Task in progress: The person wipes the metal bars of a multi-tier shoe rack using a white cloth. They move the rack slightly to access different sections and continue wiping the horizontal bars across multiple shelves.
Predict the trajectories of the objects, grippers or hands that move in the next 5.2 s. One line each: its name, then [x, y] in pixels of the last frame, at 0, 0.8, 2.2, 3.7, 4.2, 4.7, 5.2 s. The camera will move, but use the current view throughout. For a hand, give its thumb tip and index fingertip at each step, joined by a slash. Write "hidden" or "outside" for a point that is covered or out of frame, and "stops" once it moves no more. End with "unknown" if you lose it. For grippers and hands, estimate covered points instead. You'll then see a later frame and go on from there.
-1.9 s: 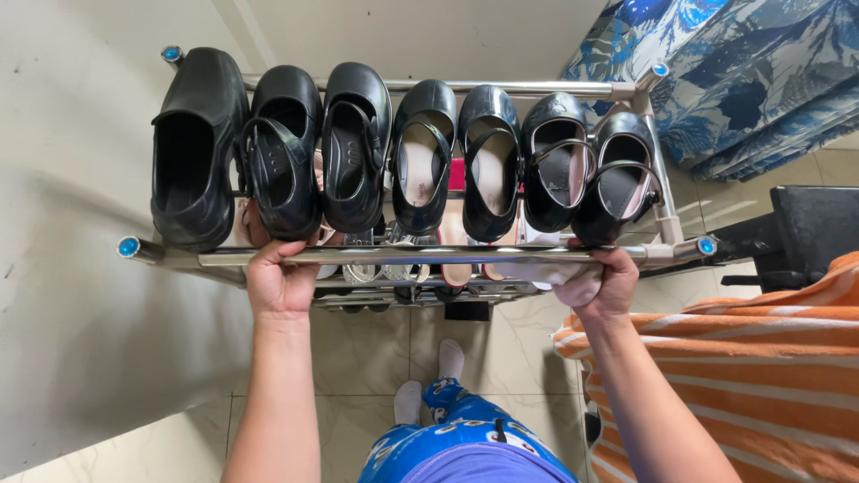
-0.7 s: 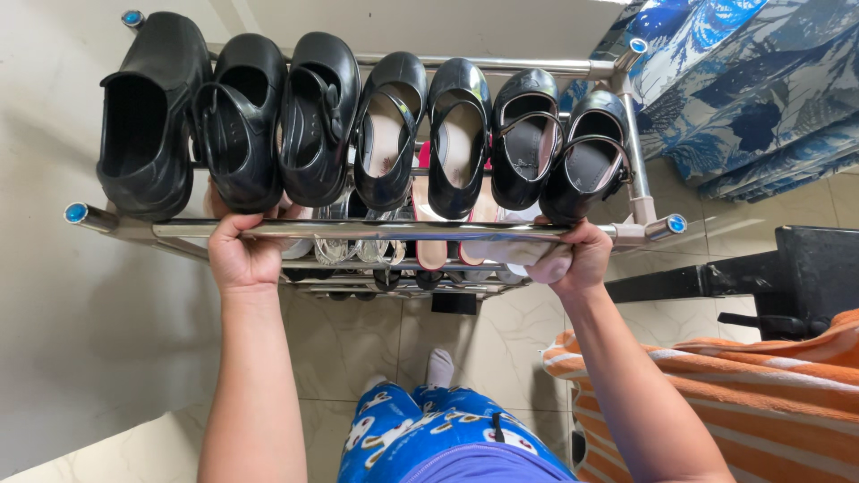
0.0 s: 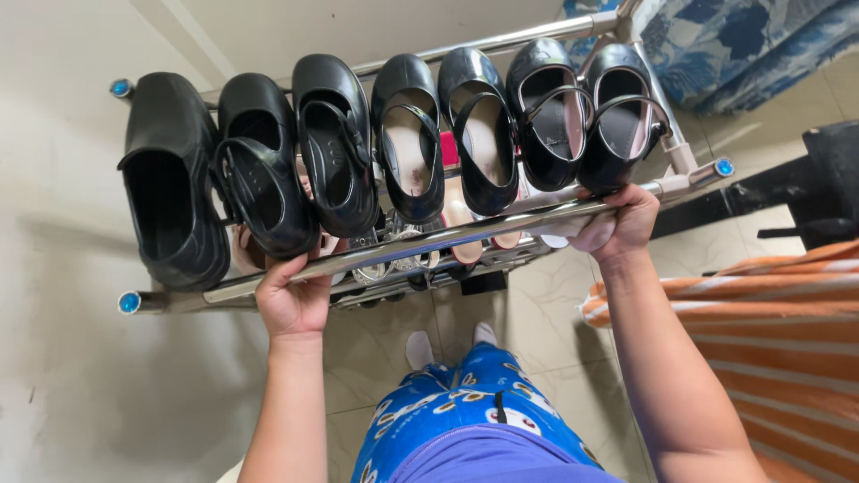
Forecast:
metal multi-tier shoe rack with shoes: [413, 212] [401, 205] [399, 206] [416, 194] [422, 207] [415, 204] [401, 205]
white cloth: [582, 231] [576, 234] [572, 230] [569, 221] [572, 245] [573, 233] [563, 217]
left hand: [298, 260]/[280, 219] [292, 266]/[272, 220] [292, 269]/[279, 224] [302, 232]/[297, 197] [304, 245]/[306, 217] [292, 260]/[283, 226] [286, 267]/[265, 231]
right hand: [617, 193]/[596, 179] [608, 192]/[590, 181] [600, 191]/[579, 172] [603, 179]/[589, 173] [609, 207]/[589, 200] [604, 191]/[577, 190] [591, 172]/[573, 162]

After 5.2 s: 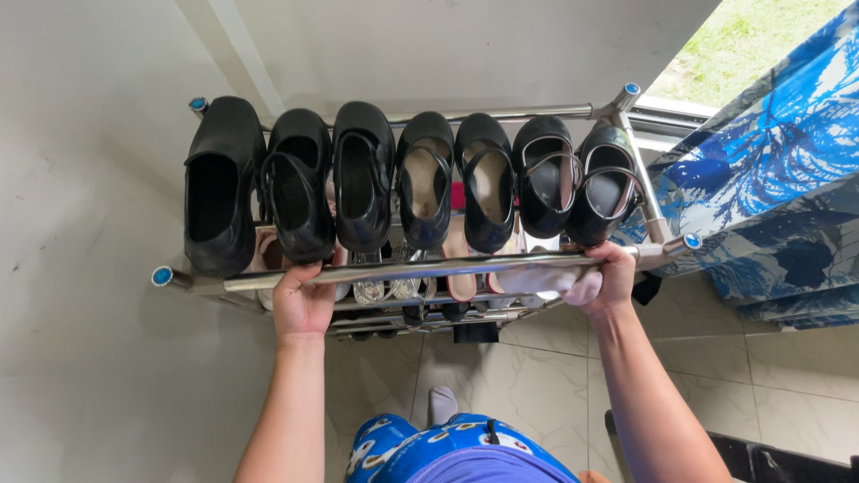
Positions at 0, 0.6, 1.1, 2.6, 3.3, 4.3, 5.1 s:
metal multi-tier shoe rack with shoes: [423, 239] [425, 249] [427, 255] [409, 232] [405, 218] [414, 227] [414, 227]
white cloth: [564, 283] [554, 303] [553, 322] [531, 293] [535, 275] [534, 340] outside
left hand: [314, 267]/[305, 235] [305, 277]/[300, 242] [299, 267]/[294, 238] [284, 255]/[279, 227] [287, 253]/[292, 222] [289, 266]/[304, 259] outside
right hand: [594, 248]/[580, 236] [594, 282]/[581, 258] [591, 297]/[577, 274] [570, 265]/[553, 248] [573, 243]/[551, 234] [551, 341]/[548, 318] outside

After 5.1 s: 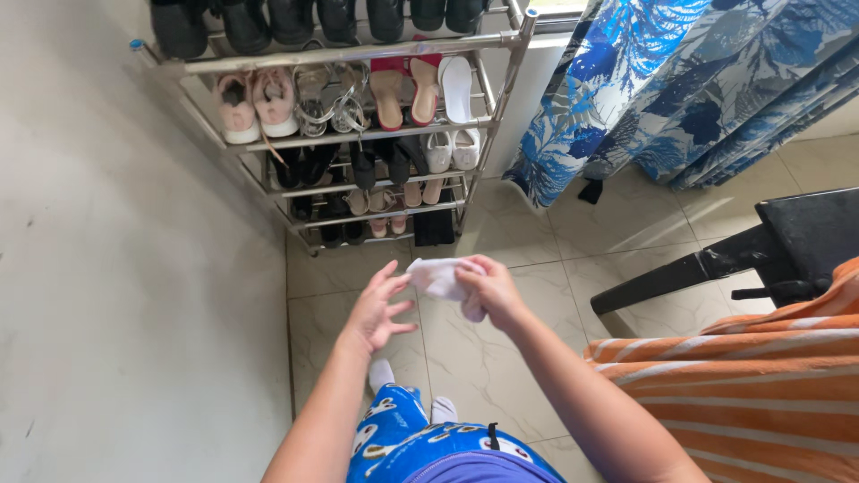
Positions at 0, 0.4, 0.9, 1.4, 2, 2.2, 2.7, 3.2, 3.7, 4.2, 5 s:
white cloth: [443, 280] [403, 334] [334, 361] [412, 232] [392, 67] [373, 63] [347, 93] [330, 132] [288, 96] [288, 98] [298, 107]
left hand: [402, 279]/[394, 266] [397, 309]/[398, 312] [317, 329]/[357, 338] [298, 256]/[305, 264] [253, 119]/[268, 119] [243, 84]/[277, 89] [221, 65]/[258, 70] [268, 68]/[272, 70] [262, 75]/[262, 75] [254, 47]/[247, 26] [258, 45]/[247, 28]
right hand: [458, 272]/[456, 266] [407, 343]/[414, 299] [334, 388]/[312, 345] [410, 226]/[420, 208] [392, 63]/[403, 42] [362, 74]/[371, 48] [345, 91]/[351, 81] [330, 122]/[337, 116] [283, 65]/[287, 76] [288, 74]/[289, 74] [296, 83]/[299, 87]

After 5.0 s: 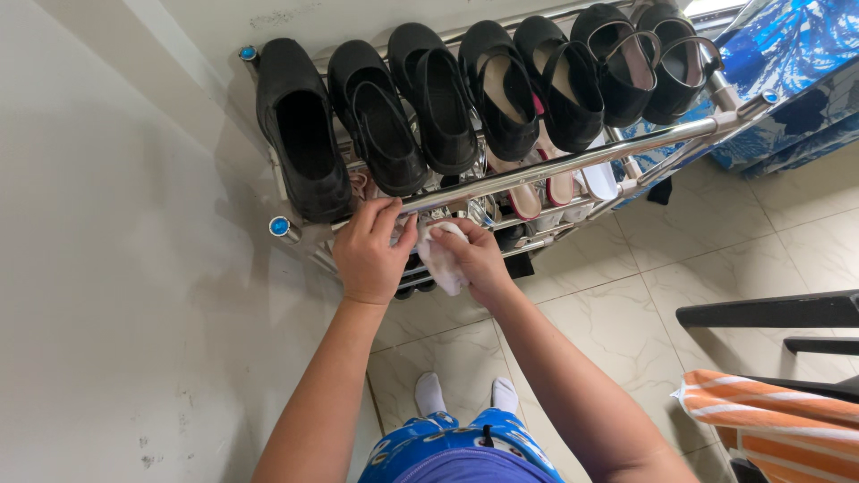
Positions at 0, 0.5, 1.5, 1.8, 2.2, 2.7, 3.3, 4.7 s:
white cloth: [442, 256] [475, 219] [494, 214] [403, 241] [514, 205] [526, 207] [506, 203] [549, 195]
left hand: [411, 215]/[400, 201] [409, 221]/[404, 204] [388, 229]/[392, 205] [382, 226]/[392, 197] [391, 222]/[392, 202] [418, 218]/[382, 193] [434, 222]/[388, 212] [413, 222]/[383, 213]
right hand: [439, 231]/[434, 226] [468, 232]/[468, 196] [474, 210]/[499, 190] [410, 263]/[396, 240] [534, 206]/[549, 201] [531, 205]/[547, 193] [509, 223]/[509, 195] [556, 209]/[559, 187]

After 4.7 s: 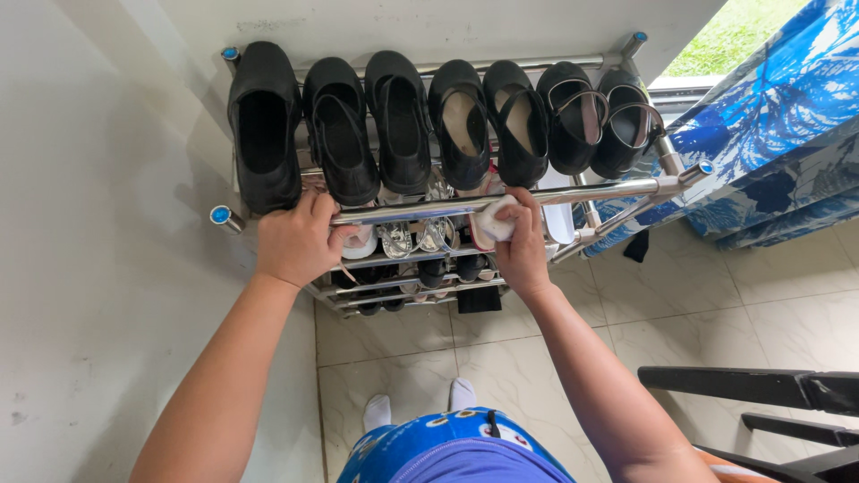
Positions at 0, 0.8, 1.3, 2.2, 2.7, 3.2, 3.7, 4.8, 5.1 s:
left hand: [359, 227]/[331, 214] [344, 235]/[349, 232] [346, 233]/[349, 228] [357, 238]/[362, 239] [346, 235]/[351, 234] [344, 228]/[348, 230] [364, 236]/[369, 234] [378, 236]/[384, 238] [388, 317]/[377, 314]
right hand: [503, 235]/[504, 214] [501, 235]/[504, 215] [499, 236]/[503, 217] [501, 236]/[504, 217] [499, 237]/[501, 217] [501, 236]/[501, 216] [501, 239]/[500, 219] [501, 246]/[497, 224] [501, 252]/[497, 228]

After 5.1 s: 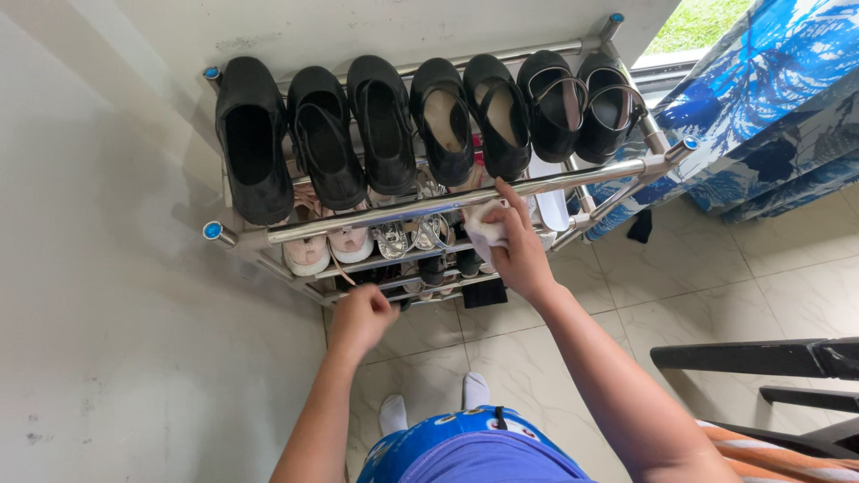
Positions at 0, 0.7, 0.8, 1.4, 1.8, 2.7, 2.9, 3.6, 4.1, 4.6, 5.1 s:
white cloth: [485, 227] [350, 221] [378, 219] [296, 253] [404, 213] [649, 172] [602, 182] [567, 215] [581, 209] [470, 257] [554, 235]
left hand: [392, 315]/[381, 313] [311, 230]/[346, 221] [295, 233]/[337, 224] [305, 255]/[319, 250] [374, 227]/[390, 221] [501, 195]/[505, 194] [517, 190]/[520, 190] [513, 190]/[528, 199] [470, 218]/[483, 216] [471, 248]/[468, 254] [423, 285]/[418, 295]
right hand: [498, 243]/[493, 220] [378, 252]/[340, 232] [398, 245]/[370, 219] [324, 282]/[291, 264] [430, 243]/[399, 223] [655, 189]/[652, 163] [602, 209]/[605, 173] [562, 224]/[569, 196] [577, 199]/[575, 175] [488, 284]/[489, 236] [548, 233]/[553, 226]

